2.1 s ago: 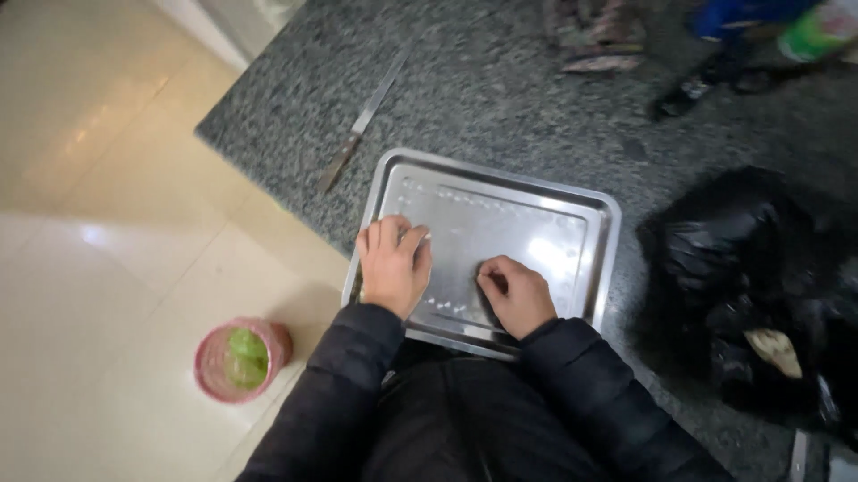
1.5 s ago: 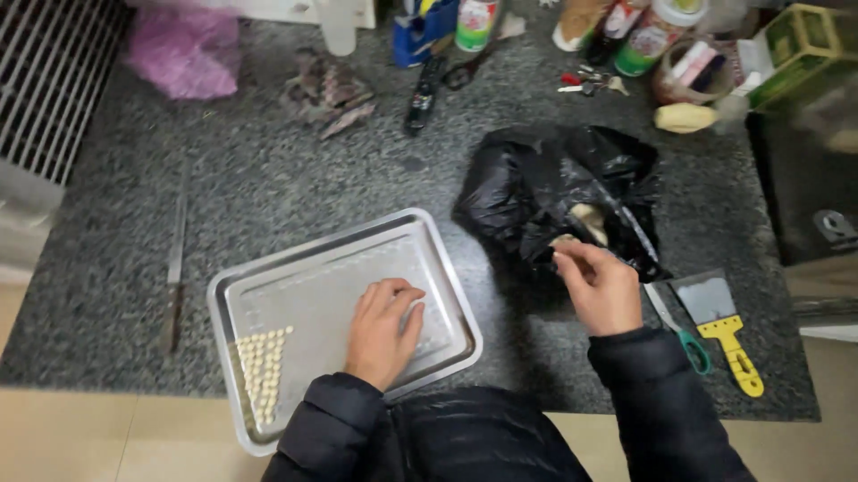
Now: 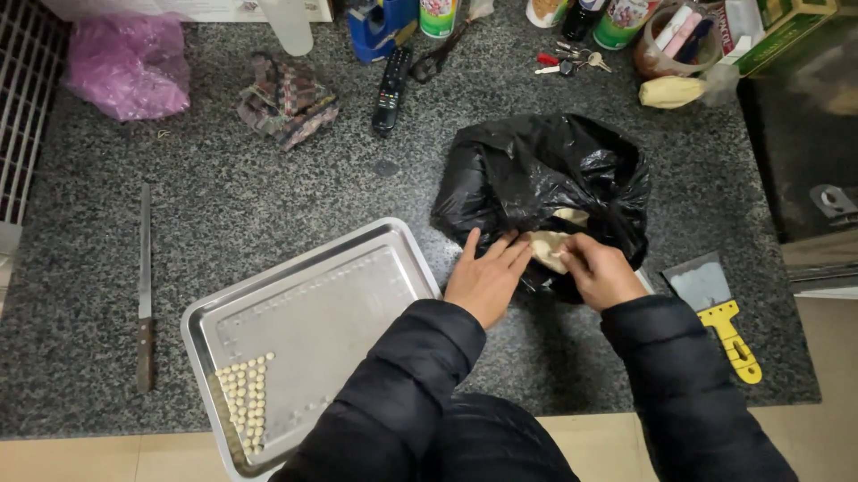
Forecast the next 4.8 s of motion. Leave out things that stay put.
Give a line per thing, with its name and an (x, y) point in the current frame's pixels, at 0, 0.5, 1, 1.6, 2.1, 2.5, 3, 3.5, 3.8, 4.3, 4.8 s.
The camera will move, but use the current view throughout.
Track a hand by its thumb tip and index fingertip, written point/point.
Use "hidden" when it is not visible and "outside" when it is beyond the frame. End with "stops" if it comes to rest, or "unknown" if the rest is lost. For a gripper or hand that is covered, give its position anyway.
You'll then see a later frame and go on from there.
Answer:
small lump of pale dough: hidden hidden hidden (563, 248) (553, 263) (515, 276) (362, 370) (305, 418) (318, 400) (329, 382) (338, 366)
left hand: (504, 280)/(534, 243) (506, 291)/(526, 266) (513, 276)/(532, 242) (507, 265)/(522, 247) (510, 269)/(524, 245) (485, 307)/(495, 272) (352, 381)/(357, 368) (301, 420)/(308, 416) (305, 412)/(309, 412) (280, 410)/(276, 391) (279, 409)/(280, 399)
right hand: (563, 256)/(563, 250) (547, 257)/(552, 247) (536, 254)/(547, 247) (568, 244)/(566, 241) (550, 274)/(560, 290) (510, 287)/(509, 254) (368, 376)/(361, 344) (320, 421)/(307, 407) (324, 408)/(321, 399) (347, 376)/(344, 368) (345, 356)/(352, 348)

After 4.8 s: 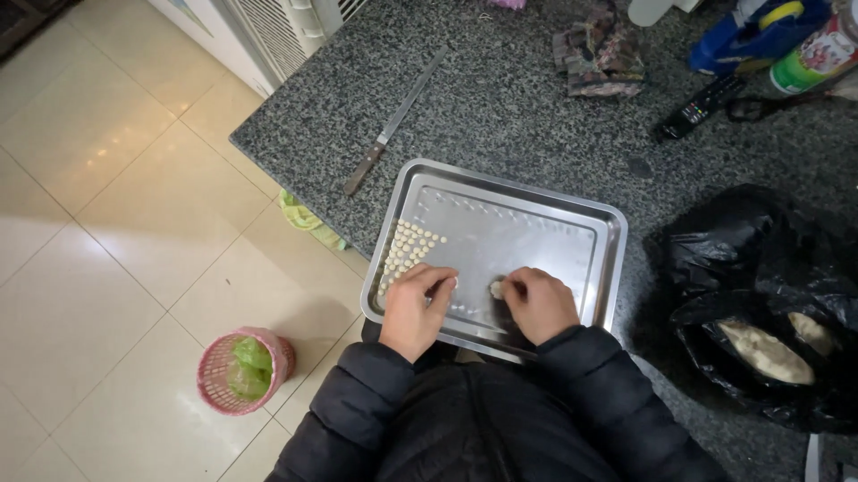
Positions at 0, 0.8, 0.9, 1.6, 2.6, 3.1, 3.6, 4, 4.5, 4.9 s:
small lump of pale dough: (497, 288) (488, 310) (488, 310) hidden hidden hidden hidden hidden hidden hidden
tiny pale dough ball: (454, 283) (471, 288) (473, 286) (471, 288) (473, 285) stops
left hand: (451, 281)/(455, 274) (466, 288)/(479, 276) (471, 292)/(476, 275) (464, 287)/(469, 281) (465, 285)/(473, 280) (470, 285)/(474, 282) stops
right hand: (504, 285)/(509, 284) (480, 290)/(473, 280) (479, 289)/(473, 279) (477, 291)/(470, 285) (474, 287)/(472, 282) (480, 285)/(476, 280) stops

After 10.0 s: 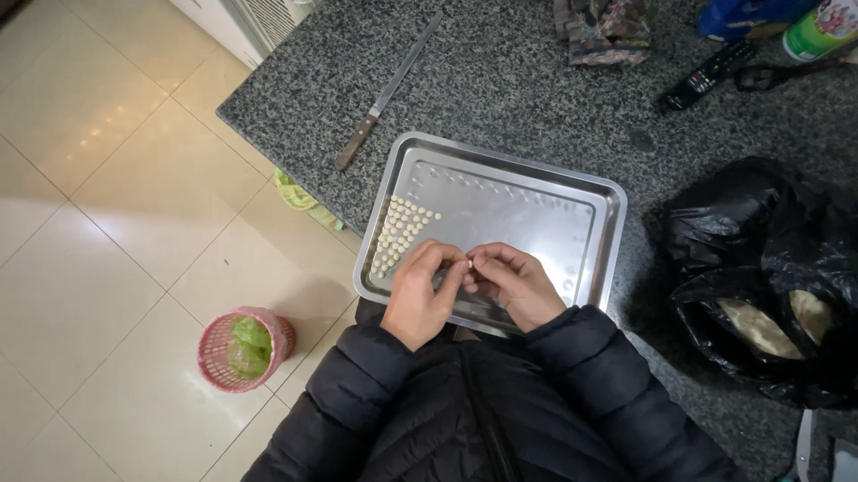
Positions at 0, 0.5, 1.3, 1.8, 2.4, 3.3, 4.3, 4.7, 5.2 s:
small lump of pale dough: hidden hidden hidden hidden (499, 260) hidden (485, 279) (487, 280) (475, 265)
tiny pale dough ball: (469, 261) (471, 262) (467, 262) (426, 226) (434, 219) stops
tiny pale dough ball: hidden hidden hidden hidden hidden (479, 248) (453, 248) (459, 254) (457, 259)
left hand: (461, 261)/(464, 262) (470, 268)/(471, 259) (461, 264)/(468, 254) (424, 230)/(421, 227) (432, 223)/(430, 220) (471, 252)/(473, 249) (448, 250)/(451, 242) (453, 254)/(459, 243) (450, 258)/(455, 252)
right hand: (474, 259)/(467, 258) (479, 258)/(475, 251) (473, 263)/(470, 253) (492, 256)/(494, 249) (492, 269)/(497, 252) (475, 252)/(468, 245) (489, 265)/(487, 266) (486, 251)/(480, 245) (476, 269)/(472, 254)

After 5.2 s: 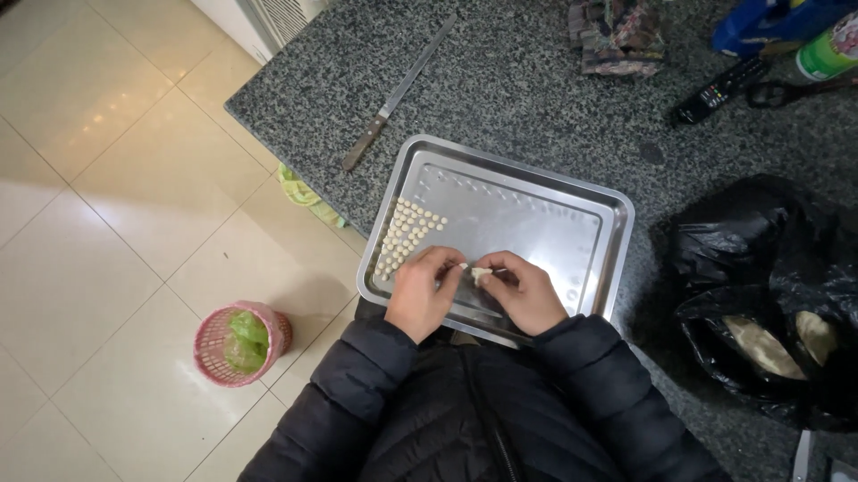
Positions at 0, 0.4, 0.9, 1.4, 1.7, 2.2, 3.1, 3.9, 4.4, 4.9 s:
left hand: (457, 265)/(462, 259) (470, 271)/(471, 266) (464, 265)/(469, 251) (467, 270)/(466, 269) (449, 258)/(455, 253) (461, 264)/(465, 257) (465, 267)/(473, 262) stops
right hand: (482, 277)/(478, 261) (478, 279)/(479, 252) (477, 277)/(474, 271) (477, 280)/(476, 280) (481, 277)/(480, 285) (482, 280)/(493, 267) (480, 271)/(473, 266) stops

